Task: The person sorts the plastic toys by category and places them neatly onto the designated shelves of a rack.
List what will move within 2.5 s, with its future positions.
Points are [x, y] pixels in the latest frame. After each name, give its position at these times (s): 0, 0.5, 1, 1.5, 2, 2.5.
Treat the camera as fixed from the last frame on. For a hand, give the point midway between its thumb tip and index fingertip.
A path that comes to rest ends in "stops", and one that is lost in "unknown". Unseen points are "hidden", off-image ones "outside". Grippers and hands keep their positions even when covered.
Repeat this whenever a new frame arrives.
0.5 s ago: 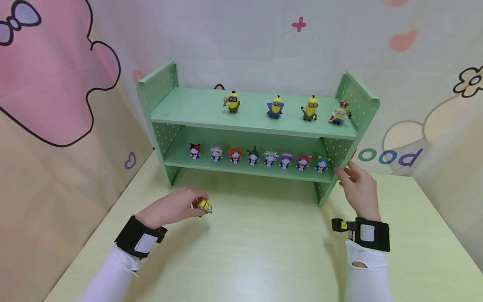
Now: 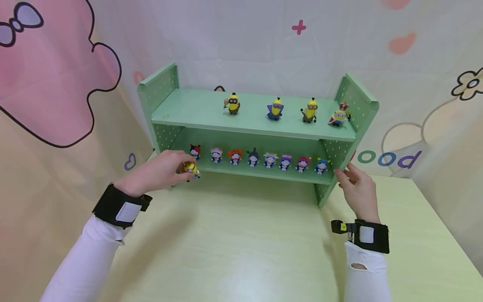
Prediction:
yellow minion figure in blue overalls: [192, 169] [183, 133] [185, 107] [190, 102] stops
left hand: [202, 171] [194, 138] [195, 111] [199, 105] stops

